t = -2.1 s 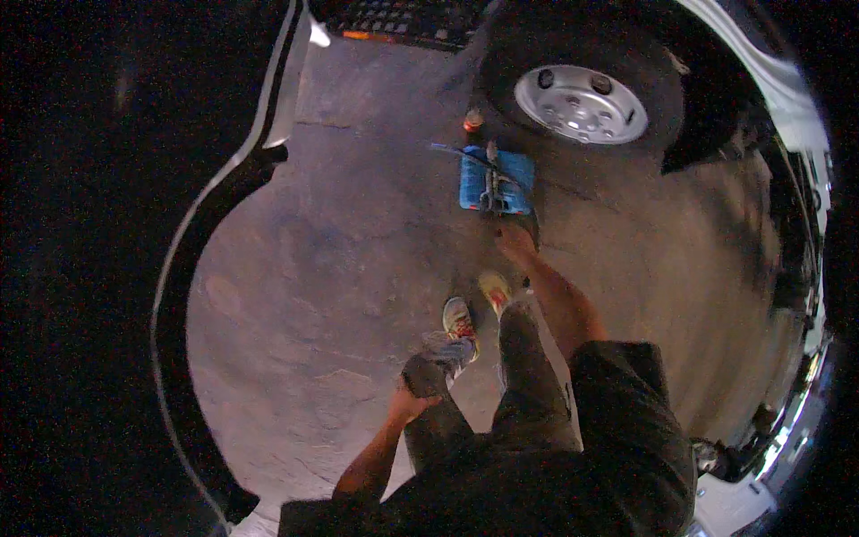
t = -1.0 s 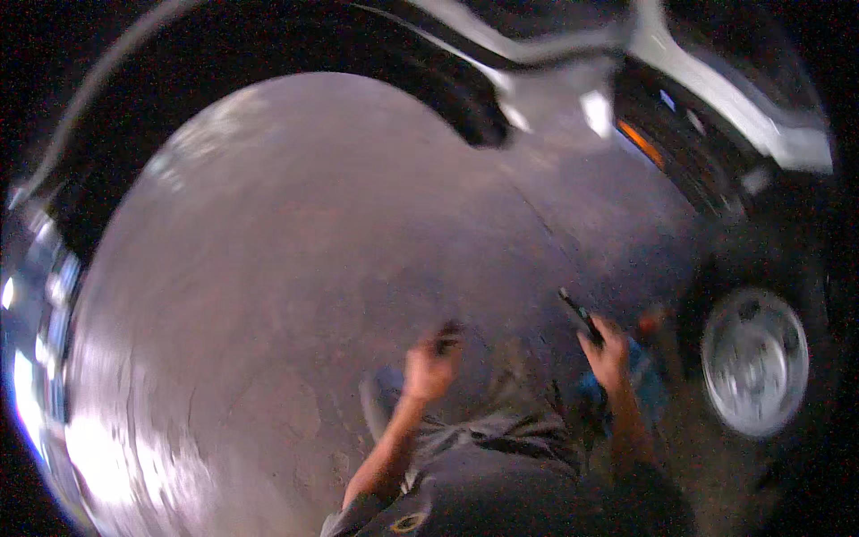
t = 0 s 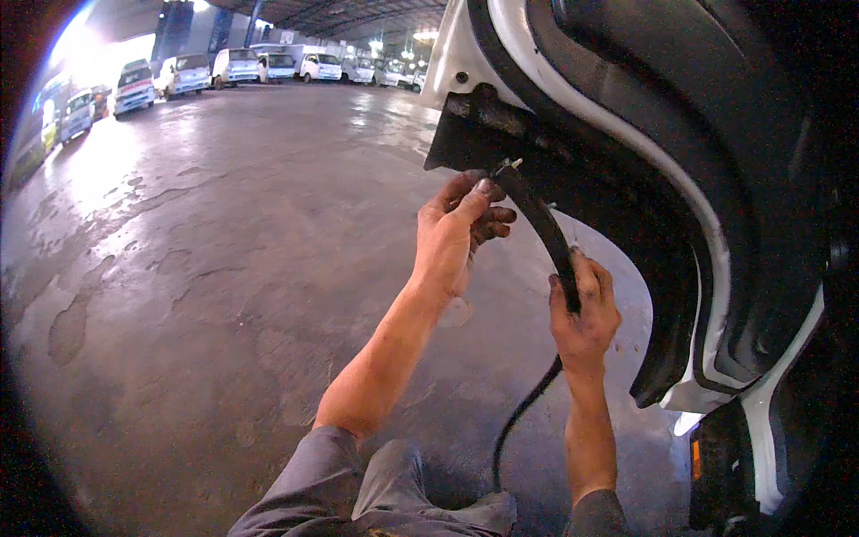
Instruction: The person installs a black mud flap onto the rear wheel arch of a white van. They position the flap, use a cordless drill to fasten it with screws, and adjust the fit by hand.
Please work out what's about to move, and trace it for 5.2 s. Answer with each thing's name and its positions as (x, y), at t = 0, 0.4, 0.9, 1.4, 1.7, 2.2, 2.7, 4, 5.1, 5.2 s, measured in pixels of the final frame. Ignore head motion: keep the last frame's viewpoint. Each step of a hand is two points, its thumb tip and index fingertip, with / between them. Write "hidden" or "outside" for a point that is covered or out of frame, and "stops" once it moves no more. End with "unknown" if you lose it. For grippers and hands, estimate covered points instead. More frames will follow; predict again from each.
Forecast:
long black rubber strip: (557, 365) (520, 324) (531, 314) (538, 291) (534, 282) (539, 296) (540, 296) (520, 310) (524, 296) (524, 296)
left hand: (484, 184)/(490, 180) (469, 156)/(472, 158) (458, 143)/(471, 159) (464, 143)/(483, 151) (461, 142)/(480, 147) (464, 140)/(481, 145) (463, 149)/(477, 154) (439, 141)/(439, 123) (448, 151)/(447, 131) (448, 152)/(448, 134)
right hand: (553, 280)/(575, 249) (532, 252)/(537, 212) (513, 186)/(499, 160) (513, 174)/(498, 144) (507, 170)/(495, 140) (506, 165)/(496, 137) (507, 172)/(495, 146) (486, 152)/(485, 143) (498, 176)/(486, 153) (489, 178)/(483, 154)

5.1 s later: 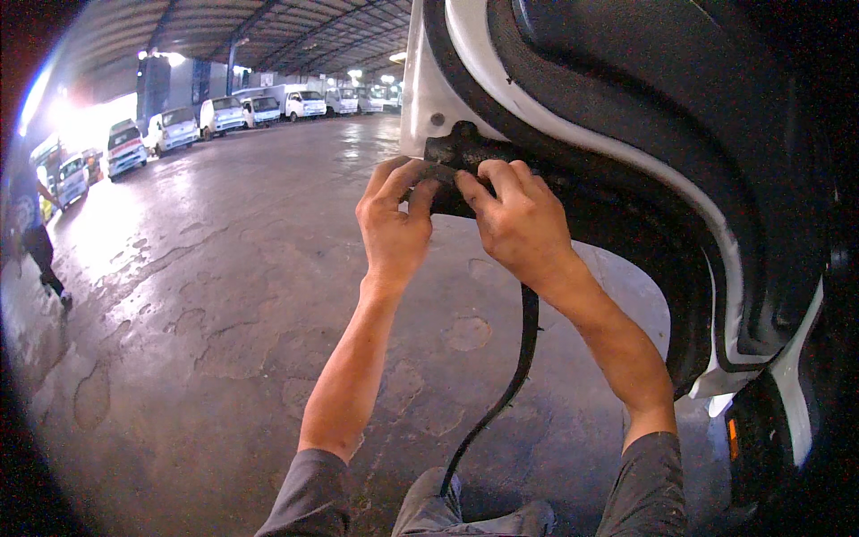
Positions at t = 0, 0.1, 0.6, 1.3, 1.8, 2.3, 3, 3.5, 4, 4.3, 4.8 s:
long black rubber strip: (530, 322) (529, 323) (529, 323) (535, 325) (521, 333) (570, 335) (553, 328) (560, 333) (565, 336) (573, 320) (567, 350)
left hand: (426, 184)/(422, 162) (427, 184)/(423, 166) (426, 183)/(421, 166) (432, 161)/(422, 145) (430, 159)/(411, 143) (428, 161)/(421, 155) (417, 181)/(400, 161) (441, 183)/(439, 149) (446, 185)/(452, 157) (443, 182)/(449, 156) (432, 191)/(442, 157)
right hand: (484, 201)/(467, 179) (474, 205)/(463, 181) (482, 200)/(465, 176) (483, 186)/(470, 158) (496, 224)/(514, 196) (516, 208)/(520, 183) (515, 219)/(523, 189) (522, 215)/(526, 185) (521, 224)/(523, 194) (527, 209)/(518, 183) (503, 227)/(502, 199)

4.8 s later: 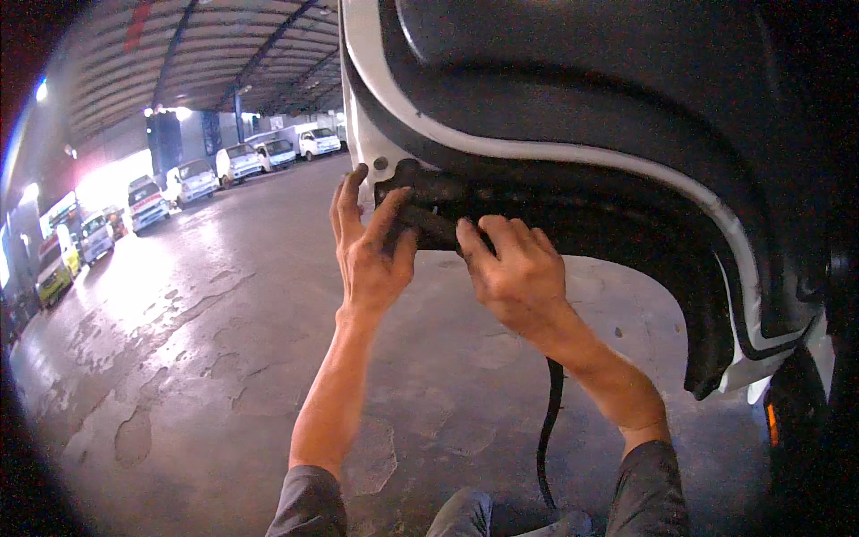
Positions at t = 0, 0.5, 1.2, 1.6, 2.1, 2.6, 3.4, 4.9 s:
long black rubber strip: (556, 371) (545, 374) (558, 358) (546, 348) (531, 339) (537, 327) (544, 315) (455, 355)
left hand: (403, 229)/(404, 196) (404, 232)/(422, 197) (396, 217)/(395, 199) (402, 206)/(400, 183) (420, 192)/(410, 175) (431, 190)/(338, 143) (432, 195)/(368, 138) (403, 217)/(370, 190)
right hand: (475, 253)/(466, 227) (457, 253)/(453, 224) (472, 232)/(464, 203) (469, 214)/(471, 197) (468, 202)/(480, 197) (470, 197)/(481, 185) (479, 197)/(489, 199) (506, 326)/(518, 306)

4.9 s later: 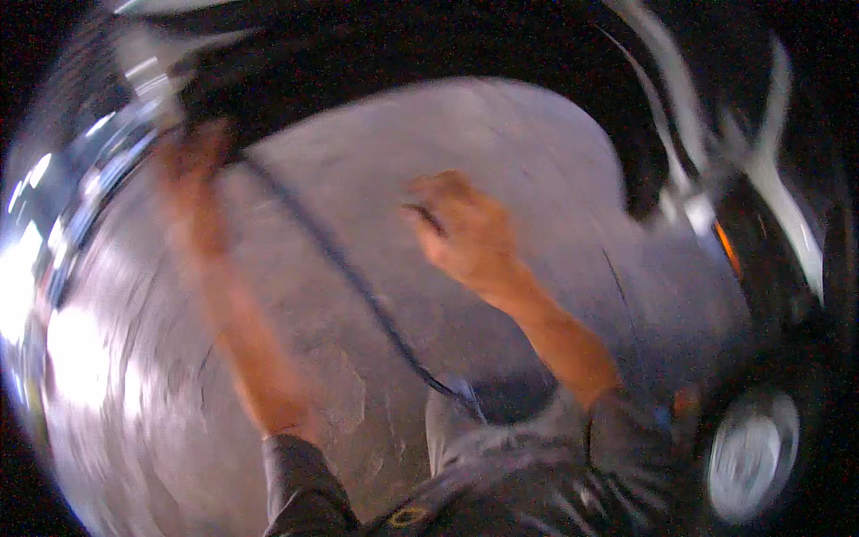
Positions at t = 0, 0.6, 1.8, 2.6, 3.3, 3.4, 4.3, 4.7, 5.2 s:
long black rubber strip: (352, 275) (464, 361) stops
blue Makita tool case: hidden (643, 461) (621, 472) (674, 455) (688, 449) stops
teal cordless drill: hidden hidden hidden (670, 471) (636, 487) (640, 485) (560, 421) (622, 464) outside
black drill battery: hidden hidden hidden (654, 460) (654, 460) (654, 460) (654, 460) (654, 460) (621, 469)
left hand: (230, 140)/(192, 129) (567, 336)/(576, 321) (592, 461)/(576, 469) (698, 435)/(691, 434) (634, 427)/(628, 427) (628, 433)/(622, 433) (586, 393)/(583, 406) (636, 446)/(626, 448) (610, 469)/(627, 462)
right hand: (399, 217)/(405, 188) (618, 495)/(625, 498) (603, 521)/(594, 517) (703, 494)/(702, 496) (616, 494)/(620, 497) (619, 495)/(621, 495) (624, 462)/(634, 466) (601, 481)/(631, 464) (545, 532)/(546, 531)

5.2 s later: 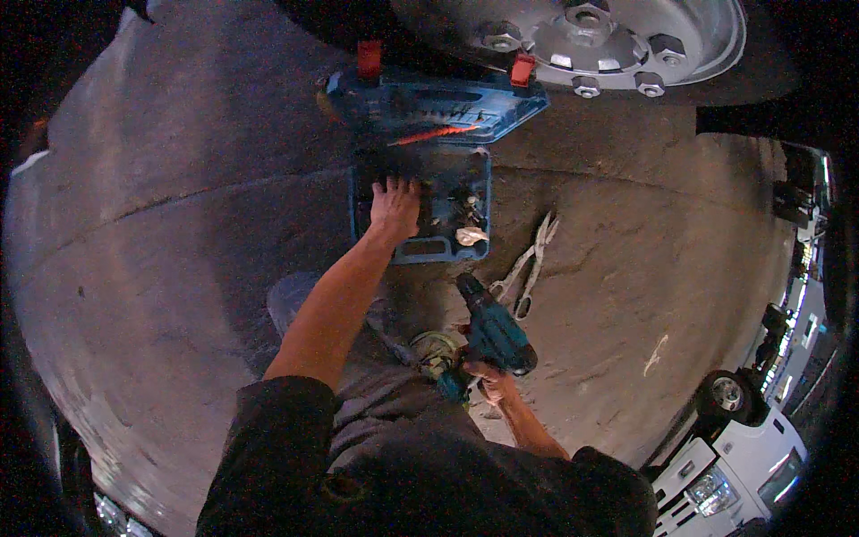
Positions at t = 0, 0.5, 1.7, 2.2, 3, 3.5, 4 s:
teal cordless drill: (494, 333) (503, 305) (567, 255) (500, 239) (509, 251) (504, 248) (497, 247)
black drill battery: (417, 205) (424, 206) (277, 240) (356, 283) (378, 286) (388, 300) (380, 306)
left hand: (411, 220)/(411, 183) (413, 237)/(420, 189) (266, 244)/(240, 207) (318, 280)/(302, 224) (348, 279)/(350, 241) (354, 292)/(346, 253) (354, 299)/(346, 256)
right hand: (468, 368)/(469, 350) (473, 338)/(478, 304) (474, 250)/(491, 193) (422, 249)/(438, 202) (442, 255)/(455, 215) (434, 247)/(448, 212) (424, 249)/(435, 219)

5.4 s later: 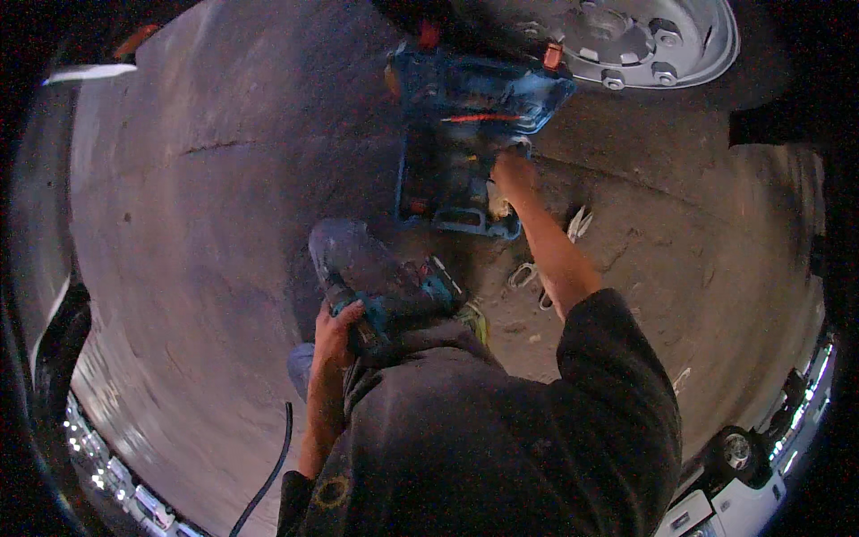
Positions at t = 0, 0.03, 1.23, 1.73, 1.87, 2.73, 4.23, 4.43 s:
teal cordless drill: (368, 317) (368, 318) (392, 287) (389, 247) (382, 234) (226, 416) (233, 421) (239, 417)
black drill battery: (446, 281) (444, 280) hidden hidden hidden (324, 450) (287, 423) (272, 407)
thin metal drill bit: hidden hidden hidden (251, 398) (253, 415) (199, 478) hidden hidden
left hand: (365, 302)/(354, 289) (360, 305)/(352, 294) (323, 279)/(312, 266) (254, 404)/(252, 391) (257, 422)/(253, 410) (199, 490)/(193, 473) (204, 476)/(199, 465) (200, 472)/(198, 462)
right hand: (498, 167)/(507, 163) (498, 168)/(506, 164) (415, 274)/(391, 256) (404, 250)/(383, 238) (397, 239)/(379, 226) (262, 439)/(235, 410) (263, 423)/(252, 418) (266, 411)/(244, 402)

